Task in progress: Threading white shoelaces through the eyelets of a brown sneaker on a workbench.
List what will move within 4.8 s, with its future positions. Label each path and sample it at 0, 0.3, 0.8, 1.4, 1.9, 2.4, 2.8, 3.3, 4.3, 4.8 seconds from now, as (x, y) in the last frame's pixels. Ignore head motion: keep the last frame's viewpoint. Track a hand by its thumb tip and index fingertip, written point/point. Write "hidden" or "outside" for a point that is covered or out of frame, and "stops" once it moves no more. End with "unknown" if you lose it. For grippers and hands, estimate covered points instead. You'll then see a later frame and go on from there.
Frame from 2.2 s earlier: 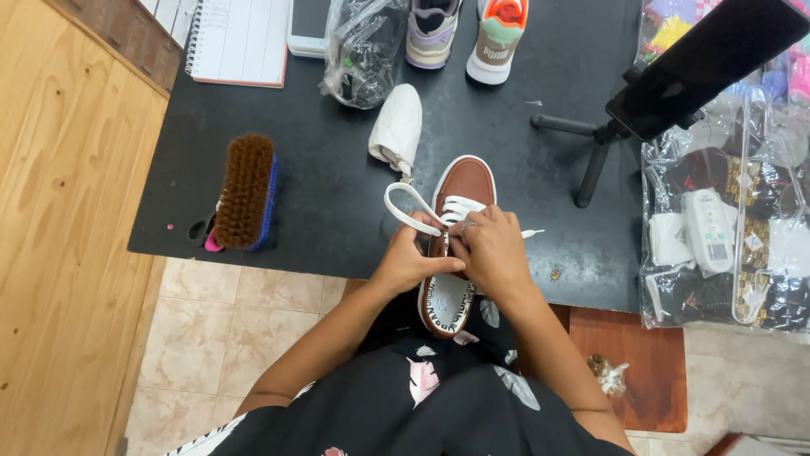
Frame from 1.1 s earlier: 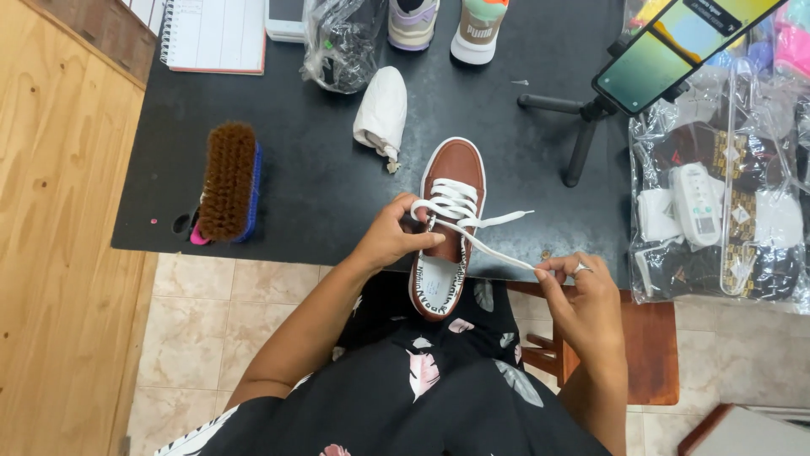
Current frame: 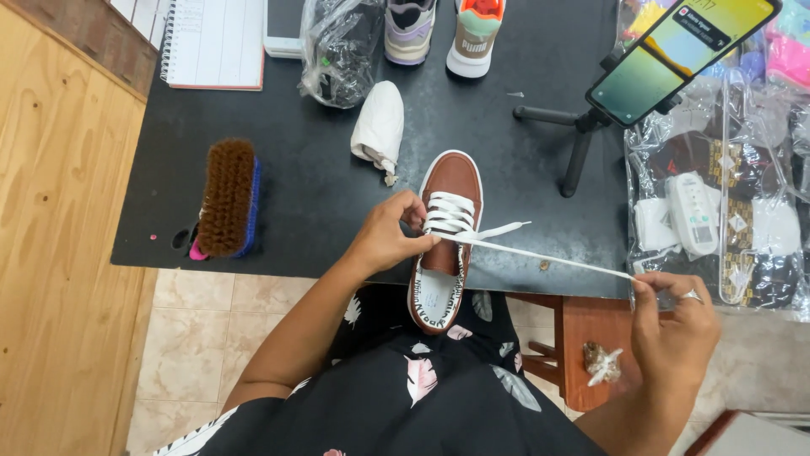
left hand: (434, 239)/(420, 222) (433, 235)/(427, 231) (491, 291)/(489, 303) (505, 270)/(511, 274) (351, 249)/(355, 241) (450, 258)/(447, 252) (456, 257)/(457, 253) (459, 259)/(460, 253) (457, 257)/(454, 255) (456, 253)/(450, 255)
right hand: (643, 282)/(640, 285) (654, 275)/(650, 290) (639, 216)/(631, 217) (613, 180)/(601, 165) (577, 194)/(567, 198) (496, 268)/(495, 258) (486, 256)/(485, 252) (476, 256)/(476, 255) (492, 251)/(489, 253) (501, 234)/(506, 237)

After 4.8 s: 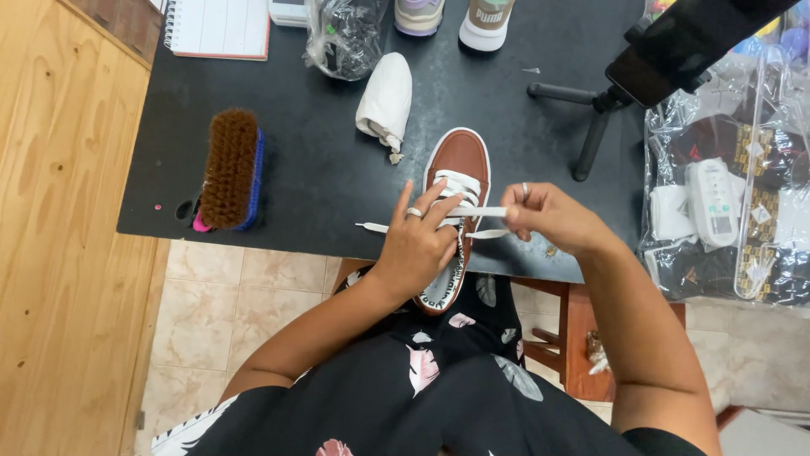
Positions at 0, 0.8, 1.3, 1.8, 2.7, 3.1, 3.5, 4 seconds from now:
left hand: (455, 234)/(449, 236) (431, 233)/(420, 236) (425, 272)/(420, 249) (450, 248)/(441, 243) (446, 304)/(429, 295) (441, 239)/(421, 229) (437, 246)/(422, 208) (390, 213)/(387, 236)
right hand: (503, 215)/(508, 219) (462, 250)/(487, 233) (458, 248)/(475, 218) (463, 247)/(482, 211) (463, 246)/(477, 203) (468, 246)/(474, 195) (475, 245)/(482, 205) (465, 249)/(473, 211)

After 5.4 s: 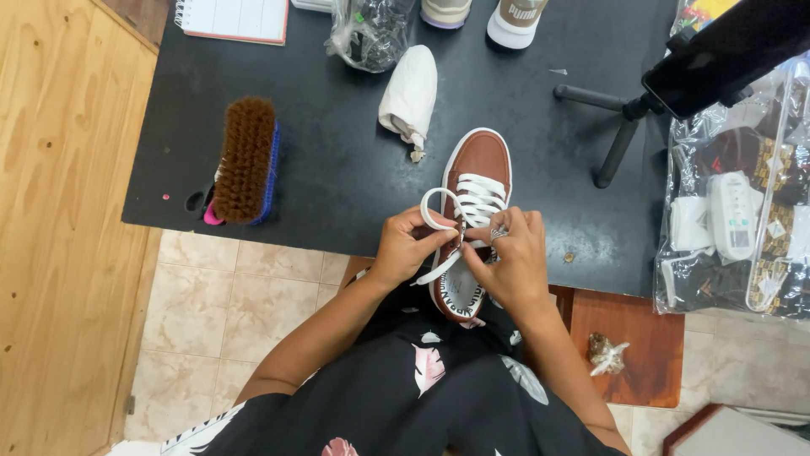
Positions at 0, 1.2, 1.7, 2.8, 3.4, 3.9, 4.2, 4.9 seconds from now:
left hand: (457, 232)/(453, 221) (460, 247)/(459, 217) (465, 243)/(472, 232) (479, 235)/(479, 238) (491, 249)/(486, 247) (488, 249)/(481, 248) (477, 254)/(470, 256) (478, 275)/(469, 281)
right hand: (467, 242)/(470, 238) (601, 267)/(604, 269) (545, 277)/(547, 282) (502, 279)/(499, 274) (504, 241)/(504, 236) (470, 277)/(500, 238) (476, 268)/(506, 232) (483, 263)/(511, 227)

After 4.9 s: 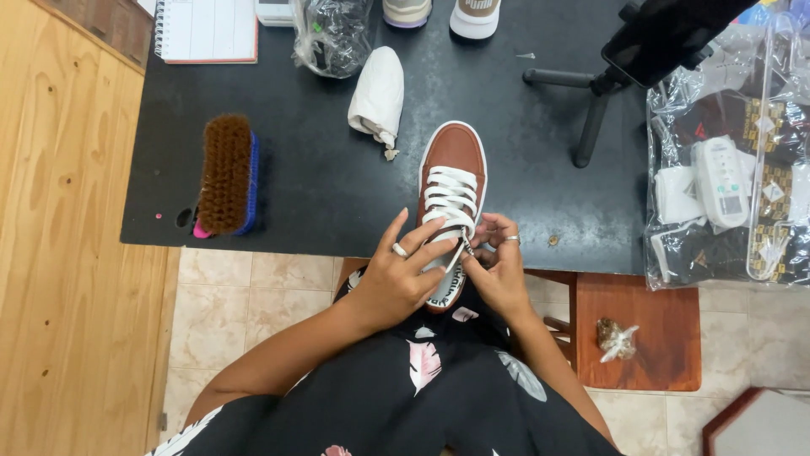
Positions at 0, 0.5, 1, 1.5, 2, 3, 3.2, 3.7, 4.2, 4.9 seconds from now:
left hand: (446, 265)/(438, 272) (428, 242)/(418, 232) (435, 247)/(409, 239) (405, 233)/(410, 242) (385, 242)/(391, 237) (418, 236)/(414, 229) (425, 248)/(416, 233) (426, 252)/(401, 227) (426, 252)/(423, 248) (409, 233)/(409, 241)
right hand: (462, 255)/(486, 216) (458, 258)/(480, 207) (466, 254)/(476, 209) (443, 243)/(441, 233) (437, 243)/(441, 235) (428, 251)/(430, 247) (431, 251)/(432, 248) (451, 278)/(452, 284) (454, 281)/(465, 281) (443, 235)/(440, 222)

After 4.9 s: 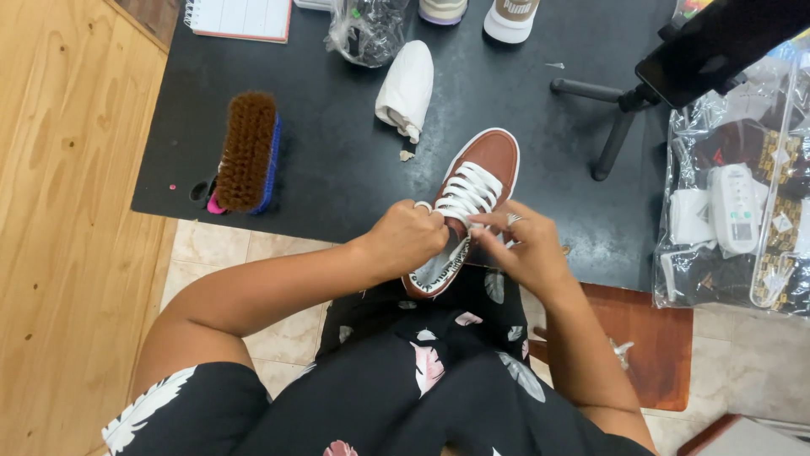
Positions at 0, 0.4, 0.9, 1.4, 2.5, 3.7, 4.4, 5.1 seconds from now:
brown sneaker: (462, 213) (461, 213) (460, 213) (450, 222) (461, 251) (459, 246) (455, 250) (463, 249)
white shoelace: (468, 194) (468, 196) (468, 197) hidden (468, 258) stops
white paper shoe stuffing: (405, 89) (405, 89) (405, 89) (405, 89) (405, 89) (405, 89) (412, 88) (455, 154)
left hand: (433, 228)/(432, 236) (423, 227)/(415, 218) (410, 260)/(405, 243) (439, 270)/(427, 246) (448, 203)/(439, 213) (462, 213)/(449, 221) (424, 100)/(380, 102) (442, 153)/(467, 111)
right hand: (472, 232)/(471, 219) (465, 276)/(479, 255) (429, 247)/(440, 246) (436, 225)/(434, 225) (466, 216)/(474, 222) (483, 195)/(486, 223) (464, 223)/(467, 232) (458, 220)/(461, 216)

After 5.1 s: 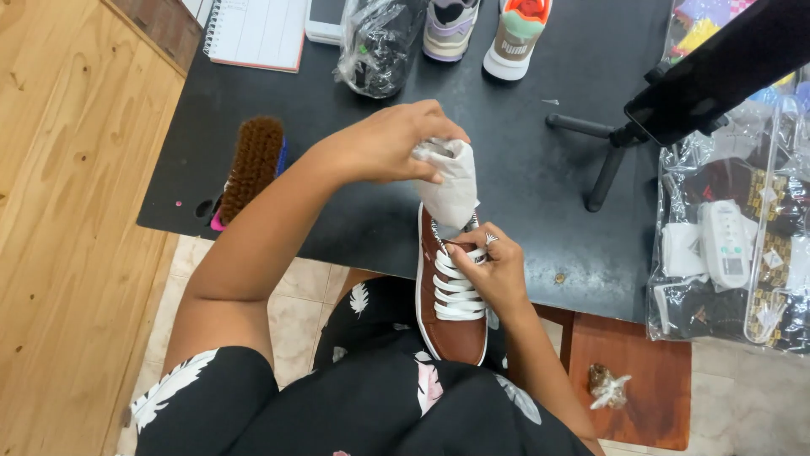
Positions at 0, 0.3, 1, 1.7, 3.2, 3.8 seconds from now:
brown sneaker: (453, 275) (455, 272) (452, 274) (451, 268) (429, 240) (477, 195)
white shoelace: (458, 284) (458, 284) (458, 284) (456, 267) (437, 235) (447, 178)
white paper shoe stuffing: (448, 182) (461, 210) hidden hidden hidden hidden
left hand: (433, 182)/(458, 144) (463, 209)/(480, 191) (440, 239)/(451, 248) (449, 228)/(441, 228) (353, 261)/(363, 171) (362, 264)/(339, 220)
right hand: (449, 246)/(452, 242) (450, 243)/(453, 239) (444, 245)/(448, 242) (461, 370)/(490, 293) (470, 303)/(512, 231) (499, 243)/(472, 179)

